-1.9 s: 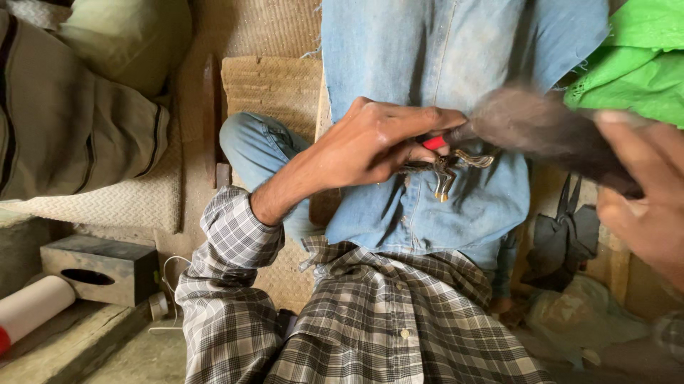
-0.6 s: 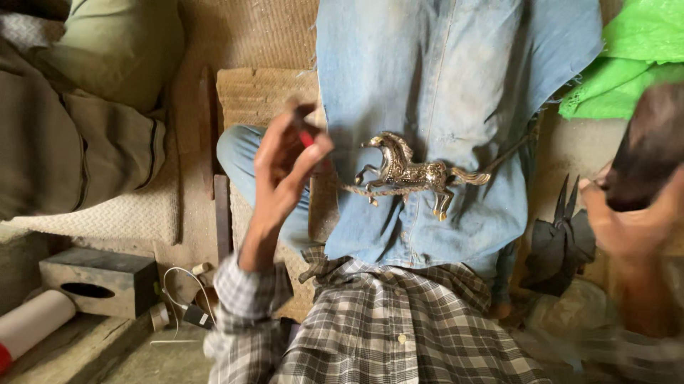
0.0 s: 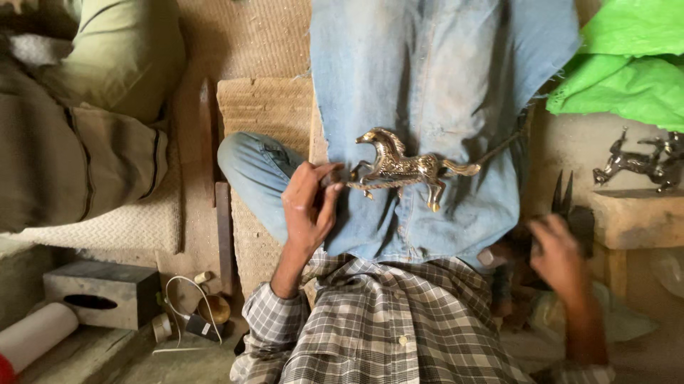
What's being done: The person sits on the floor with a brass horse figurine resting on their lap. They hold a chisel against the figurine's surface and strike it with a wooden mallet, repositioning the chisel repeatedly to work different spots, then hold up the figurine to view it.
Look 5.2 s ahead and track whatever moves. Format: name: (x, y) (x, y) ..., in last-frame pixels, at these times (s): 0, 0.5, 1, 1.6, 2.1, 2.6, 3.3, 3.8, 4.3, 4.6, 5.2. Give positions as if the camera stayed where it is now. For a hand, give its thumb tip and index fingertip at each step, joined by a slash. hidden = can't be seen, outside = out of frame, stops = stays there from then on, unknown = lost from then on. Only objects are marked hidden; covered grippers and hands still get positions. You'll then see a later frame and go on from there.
brass horse figurine: (404, 166) (404, 166) (404, 166) (404, 166) (404, 166) (404, 166) (404, 166) (415, 152) (417, 171) (411, 178) (416, 200)
chisel with red band: (329, 179) (331, 176) (337, 176) (336, 180) (337, 179) (337, 179) (340, 242) (356, 180) (357, 201) (352, 203) (360, 207)
twisted rope: (395, 182) (404, 168) (416, 161) (409, 167) (409, 166) (409, 165) (428, 198) (426, 203) stops
left hand: (334, 182)/(333, 168) (332, 178)/(333, 170) (339, 179)/(336, 169) (338, 182)/(337, 172) (338, 181)/(338, 172) (339, 183)/(339, 173) (346, 232)/(339, 235) (375, 184)/(362, 182) (375, 203)/(363, 198) (356, 205)/(360, 186) (358, 206)/(361, 195)
right hand: (531, 245)/(533, 217) (518, 148)/(520, 130) (544, 78)/(535, 72) (525, 71)/(524, 78) (520, 69)/(526, 77) (531, 54)/(526, 58) (561, 167)/(544, 161) (482, 153)/(479, 130) (479, 165)/(479, 145) (482, 178)/(482, 166) (481, 200)/(484, 196)

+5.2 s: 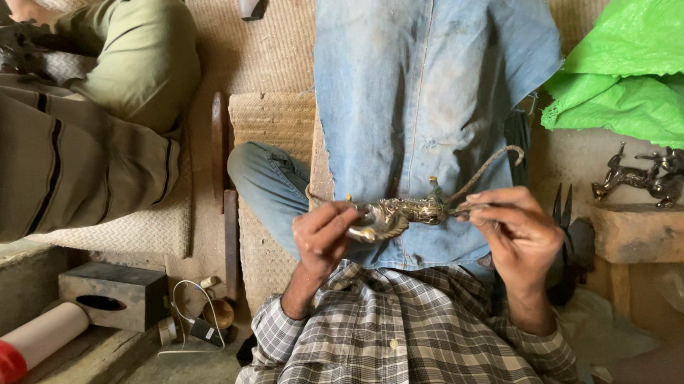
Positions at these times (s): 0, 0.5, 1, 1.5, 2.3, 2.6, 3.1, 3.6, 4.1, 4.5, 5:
brass horse figurine: (408, 211) (427, 227) (413, 256) (392, 210) (396, 202) (392, 202) (392, 202) (395, 201) (401, 198) (400, 199) (397, 208)
chisel with red band: (358, 217) (381, 279) (338, 217) (355, 202) (372, 212) (367, 210) (357, 218) (381, 234) (387, 226) (386, 227) (355, 214)
twisted rope: (470, 183) (470, 183) (398, 198) (386, 174) (397, 183) (407, 191) (426, 218) (439, 207) (440, 189) (440, 212) (436, 213)
left hand: (357, 215)/(360, 206) (391, 272)/(383, 251) (338, 210)/(349, 198) (360, 203)/(362, 193) (376, 209)/(379, 204) (372, 210)/(374, 206) (356, 217)/(361, 214) (397, 269)/(386, 220) (411, 264)/(386, 205) (410, 267)/(386, 214) (364, 225)/(370, 195)
right hand: (473, 212)/(476, 208) (478, 187)/(477, 170) (442, 215)/(434, 203) (400, 173)/(398, 147) (399, 169)/(397, 138) (427, 168)/(425, 151) (488, 214)/(487, 210) (530, 160)/(535, 157) (539, 96)/(534, 75) (540, 199)/(546, 183) (547, 260)/(534, 227)

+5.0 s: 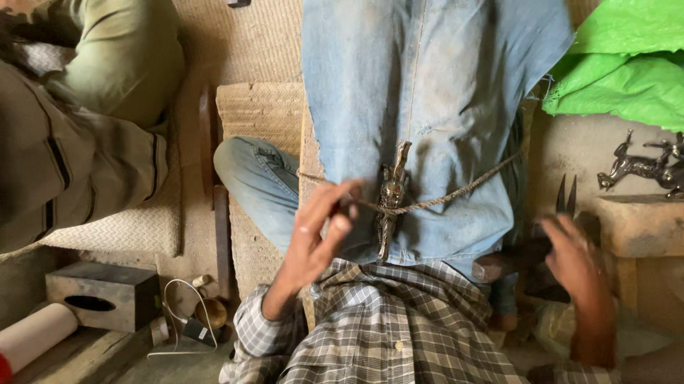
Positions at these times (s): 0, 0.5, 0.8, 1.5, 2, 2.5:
chisel with red band: (346, 206) (356, 182) (353, 181) (355, 197) hidden hidden
dark wooden mallet: (513, 259) (538, 249) (594, 184) hidden (427, 263) (424, 235)
left hand: (355, 217)/(362, 185) (376, 197)/(359, 175) (378, 190)/(347, 172) (380, 201)/(341, 187) (370, 211)/(321, 191) (373, 210)/(323, 193)
right hand: (551, 254)/(538, 219) (528, 248)/(541, 232) (554, 242)/(567, 215) (529, 230)/(549, 166) (515, 228)/(440, 180) (518, 202)/(416, 203)

